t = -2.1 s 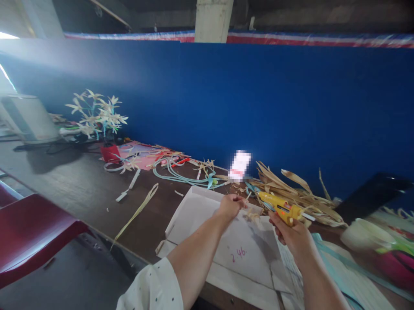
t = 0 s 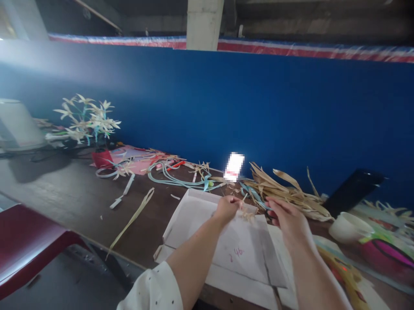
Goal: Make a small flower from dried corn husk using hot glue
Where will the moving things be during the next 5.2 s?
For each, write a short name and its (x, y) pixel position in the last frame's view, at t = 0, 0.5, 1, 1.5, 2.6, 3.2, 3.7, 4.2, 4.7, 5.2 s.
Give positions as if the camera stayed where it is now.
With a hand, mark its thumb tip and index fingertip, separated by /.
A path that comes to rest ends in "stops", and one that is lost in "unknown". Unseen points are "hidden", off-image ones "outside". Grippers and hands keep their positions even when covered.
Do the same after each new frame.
right hand: (268, 201)/(267, 198) (251, 197)/(252, 197) (250, 197)/(250, 197) (249, 198)/(249, 197) (258, 196)/(259, 195) (253, 196)/(252, 196) (251, 194)/(249, 199) (250, 195)/(251, 200) (250, 196)/(252, 202) (256, 192)/(253, 198)

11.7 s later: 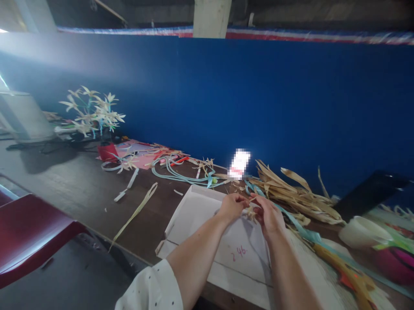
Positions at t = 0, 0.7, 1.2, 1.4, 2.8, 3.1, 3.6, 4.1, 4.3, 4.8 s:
right hand: (255, 195)/(253, 193) (251, 197)/(253, 193) (252, 197)/(256, 194) (252, 197)/(255, 194) (256, 193)/(252, 193) (254, 195)/(254, 196) (254, 195)/(255, 198) (261, 191)/(254, 193) (260, 192)/(255, 194) (259, 194)/(261, 190)

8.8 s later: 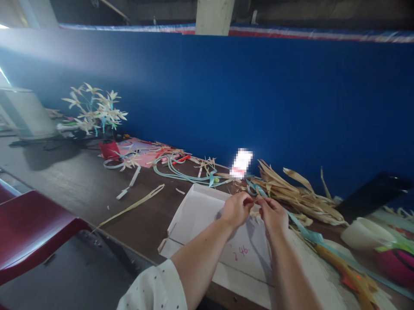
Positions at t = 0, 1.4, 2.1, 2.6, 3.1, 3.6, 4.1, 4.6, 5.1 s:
right hand: (258, 196)/(257, 198) (254, 196)/(254, 200) (259, 192)/(257, 193) (251, 198)/(252, 195) (254, 195)/(252, 193) (250, 198)/(250, 200) (260, 193)/(254, 191) (256, 196)/(255, 196) (258, 194)/(257, 193)

